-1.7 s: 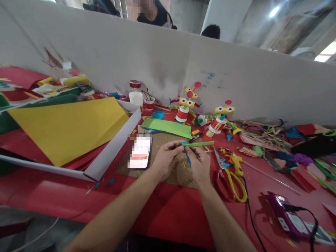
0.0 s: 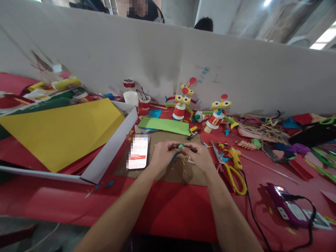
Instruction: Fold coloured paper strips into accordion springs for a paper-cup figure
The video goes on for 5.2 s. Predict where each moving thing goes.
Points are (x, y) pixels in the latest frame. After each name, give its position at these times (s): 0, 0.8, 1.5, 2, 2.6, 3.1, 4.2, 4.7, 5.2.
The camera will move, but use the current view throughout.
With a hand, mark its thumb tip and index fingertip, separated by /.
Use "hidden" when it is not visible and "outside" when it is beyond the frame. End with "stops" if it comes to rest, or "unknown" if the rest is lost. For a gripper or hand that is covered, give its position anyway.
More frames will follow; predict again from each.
joined green and blue paper strips: (181, 147) (180, 148) (179, 152) (187, 142) (182, 144) stops
left hand: (180, 149)/(183, 144) (181, 148)/(180, 146) (180, 152)/(177, 143) (153, 133)/(157, 132) (182, 145)/(183, 140) (181, 144)/(182, 141) (182, 143)/(181, 144) (183, 145)/(183, 143) (181, 142)/(180, 145)
right hand: (183, 148)/(180, 146) (188, 147)/(182, 144) (182, 152)/(178, 148) (189, 142)/(189, 140) (185, 144)/(186, 141) (186, 143)/(187, 142) (183, 145)/(183, 142) stops

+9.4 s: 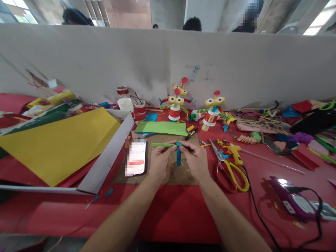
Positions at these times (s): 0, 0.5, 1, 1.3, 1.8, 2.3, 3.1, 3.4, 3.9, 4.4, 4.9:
joined green and blue paper strips: (178, 145) (177, 145) (179, 145) (177, 148) (186, 142) (179, 143) stops
left hand: (177, 147)/(175, 141) (178, 148)/(176, 142) (178, 148)/(178, 142) (179, 149)/(176, 146) (166, 138)/(169, 137) (177, 146)/(179, 145) (177, 146)/(176, 145) (177, 146)/(177, 144) (179, 147)/(179, 144) (174, 145)/(174, 146) (179, 149)/(177, 149)
right hand: (180, 146)/(178, 142) (180, 146)/(177, 143) (180, 146)/(180, 143) (180, 147)/(180, 145) (188, 141)/(188, 140) (180, 145)/(181, 143) (179, 147)/(182, 147) (180, 146)/(183, 149) (180, 147)/(182, 150) (178, 148)/(179, 145) (179, 148)/(180, 149)

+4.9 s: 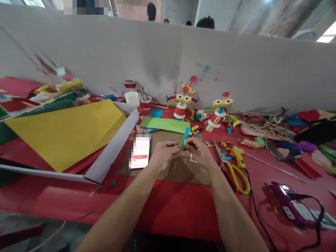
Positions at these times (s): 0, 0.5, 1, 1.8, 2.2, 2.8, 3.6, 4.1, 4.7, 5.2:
left hand: (185, 146)/(182, 146) (186, 151)/(186, 147) (187, 148)/(186, 148) (183, 144)/(181, 140) (182, 142)/(181, 142) (187, 147)/(183, 144) (183, 143)/(181, 144) (182, 147)/(178, 146) stops
right hand: (185, 146)/(185, 147) (186, 147)/(185, 147) (185, 145)/(187, 146) (182, 145)/(181, 143) (182, 144)/(180, 142) (184, 144)/(183, 144) (180, 147)/(181, 142) (180, 149)/(181, 147) stops

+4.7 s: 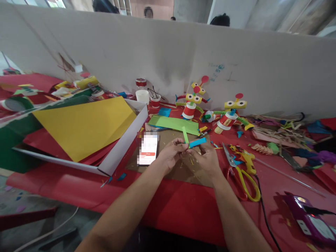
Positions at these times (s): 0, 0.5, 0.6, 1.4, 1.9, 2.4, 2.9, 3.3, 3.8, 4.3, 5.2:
left hand: (190, 146)/(183, 142) (190, 145)/(185, 143) (190, 144)/(186, 143) (189, 143)/(186, 140) (193, 146)/(191, 140) (193, 145)/(191, 141) (193, 144)/(190, 141) (191, 144)/(189, 142) (193, 145)/(190, 142) (191, 144)/(189, 142) (190, 143)/(188, 142)
right hand: (189, 149)/(189, 146) (189, 148)/(190, 146) (191, 148)/(190, 145) (191, 145)/(190, 141) (194, 144)/(193, 141) (194, 144)/(197, 143) (194, 144)/(196, 142) (193, 144)/(193, 143) stops

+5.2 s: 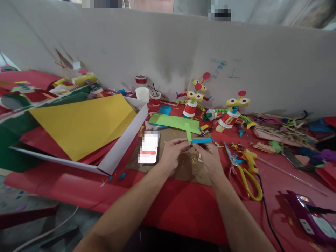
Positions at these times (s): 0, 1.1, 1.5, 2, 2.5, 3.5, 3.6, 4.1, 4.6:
left hand: (192, 142)/(189, 141) (195, 148)/(192, 146) (192, 147)/(194, 146) (195, 147)/(196, 144) (194, 144)/(194, 144) (191, 143)/(188, 141) (192, 143)/(189, 142) (188, 143)/(182, 142) (190, 140)/(187, 141)

